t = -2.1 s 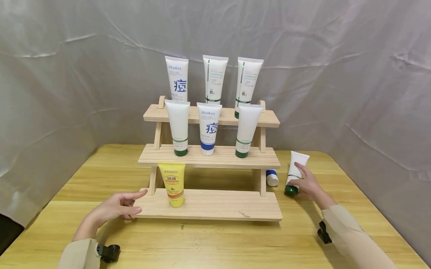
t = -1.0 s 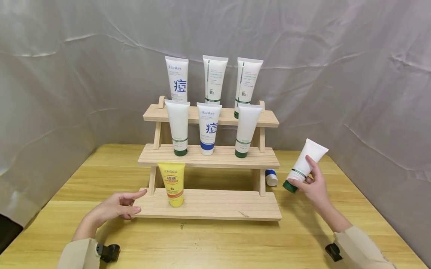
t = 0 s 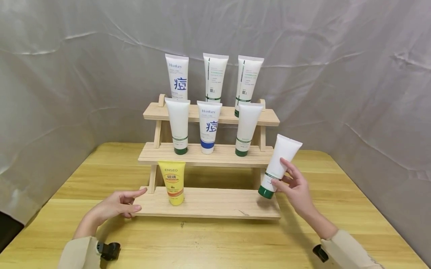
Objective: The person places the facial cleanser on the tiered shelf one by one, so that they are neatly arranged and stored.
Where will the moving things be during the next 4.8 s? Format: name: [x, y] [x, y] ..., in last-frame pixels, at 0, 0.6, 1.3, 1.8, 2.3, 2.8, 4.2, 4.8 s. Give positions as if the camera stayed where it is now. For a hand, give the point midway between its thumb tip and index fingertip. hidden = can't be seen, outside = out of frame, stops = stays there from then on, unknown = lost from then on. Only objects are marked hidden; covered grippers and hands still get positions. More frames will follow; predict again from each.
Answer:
white cleanser tube with green cap: [278, 167] [254, 167] [225, 169] [207, 173] [204, 178] stops
right hand: [278, 170] [253, 172] [223, 175] [206, 180] [206, 188] [212, 190] [254, 189] [270, 184]

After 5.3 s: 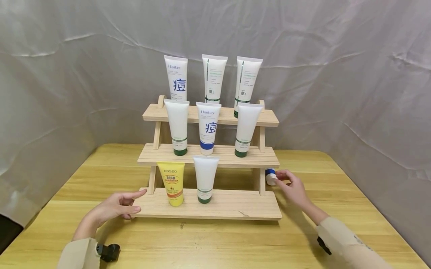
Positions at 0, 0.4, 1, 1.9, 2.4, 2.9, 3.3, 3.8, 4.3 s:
white cleanser tube with blue band: [271, 174] [271, 174] [271, 174] [272, 173] [276, 169] [292, 165] [302, 164] [301, 162] [280, 163]
right hand: [276, 176] [276, 171] [272, 168] [273, 172] [278, 172] [292, 166] [301, 167] [304, 164] [280, 170]

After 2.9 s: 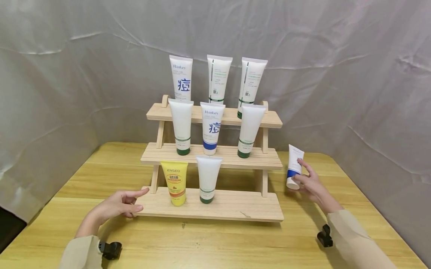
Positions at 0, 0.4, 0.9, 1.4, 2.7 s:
white cleanser tube with blue band: [295, 167] [305, 166] [304, 164] [284, 165] hidden
right hand: [295, 168] [304, 169] [307, 166] [283, 171] unknown

